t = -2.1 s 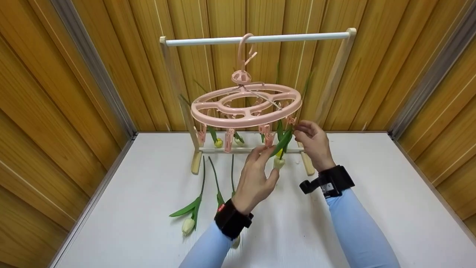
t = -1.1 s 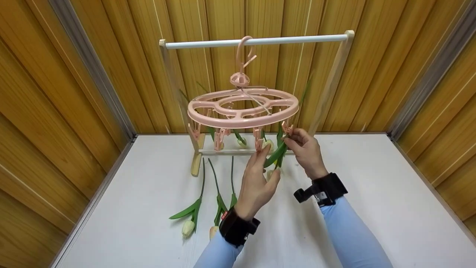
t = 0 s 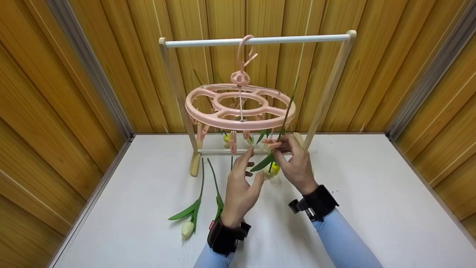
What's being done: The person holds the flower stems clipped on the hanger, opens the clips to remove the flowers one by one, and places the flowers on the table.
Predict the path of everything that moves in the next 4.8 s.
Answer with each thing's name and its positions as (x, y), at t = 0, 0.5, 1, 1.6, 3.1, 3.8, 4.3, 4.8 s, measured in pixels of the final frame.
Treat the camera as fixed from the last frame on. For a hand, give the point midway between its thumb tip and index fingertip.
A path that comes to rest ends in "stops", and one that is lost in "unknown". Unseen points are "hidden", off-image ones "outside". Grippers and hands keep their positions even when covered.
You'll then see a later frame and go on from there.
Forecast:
white tulip: (275, 153) (267, 154) (260, 156) (260, 160) (256, 162) (254, 163) stops
left hand: (261, 161) (254, 155) (249, 152) (248, 152) (242, 152) stops
right hand: (279, 147) (270, 150) (265, 153) (258, 159) (255, 164) stops

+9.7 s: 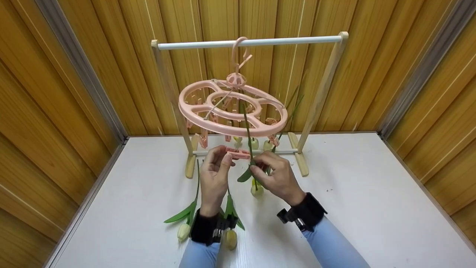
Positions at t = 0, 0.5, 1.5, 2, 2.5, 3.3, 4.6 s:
white tulip: (253, 165) (254, 166) (259, 167) (263, 170) (266, 171) (274, 171) (285, 174)
left hand: (234, 153) (234, 154) (233, 153) (232, 152) (233, 152) (236, 155) (234, 170)
right hand: (256, 168) (256, 170) (261, 170) (265, 173) (268, 175) (276, 172) (287, 174)

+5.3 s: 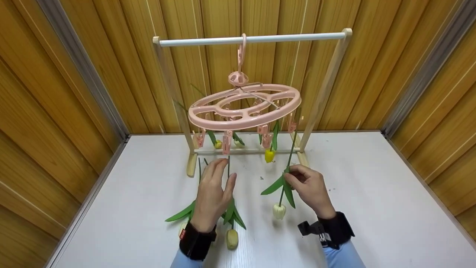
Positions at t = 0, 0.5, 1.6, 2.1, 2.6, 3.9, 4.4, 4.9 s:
white tulip: (286, 176) (281, 180) (269, 188) (267, 191) (264, 194) (256, 200) stops
right hand: (288, 176) (283, 179) (272, 189) (270, 191) (267, 194) (260, 201) stops

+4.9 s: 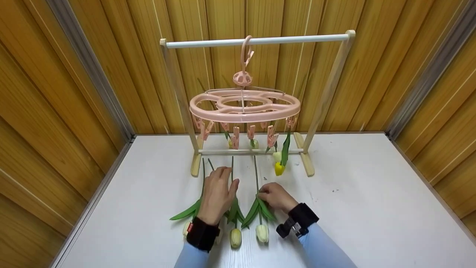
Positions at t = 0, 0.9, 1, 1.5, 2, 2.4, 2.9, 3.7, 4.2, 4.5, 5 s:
left hand: (239, 176) (238, 182) (238, 182) (239, 182) (241, 182) (251, 181) (260, 176) (262, 171) stops
right hand: (262, 199) (260, 199) (260, 198) (262, 200) (277, 198) (287, 190) (291, 175) (293, 147) (288, 148) (285, 152) (279, 162)

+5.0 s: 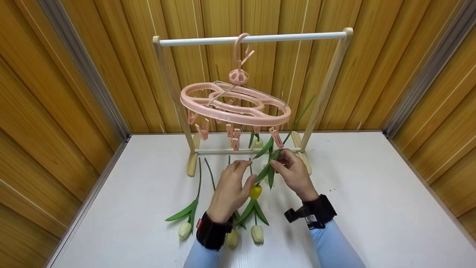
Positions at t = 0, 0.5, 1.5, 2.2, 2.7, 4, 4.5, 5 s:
left hand: (258, 171) (259, 171) (258, 152) (258, 152) (260, 154) (264, 158) stops
right hand: (275, 161) (275, 164) (272, 170) (272, 169) (279, 168) (276, 172) (278, 169) (280, 169)

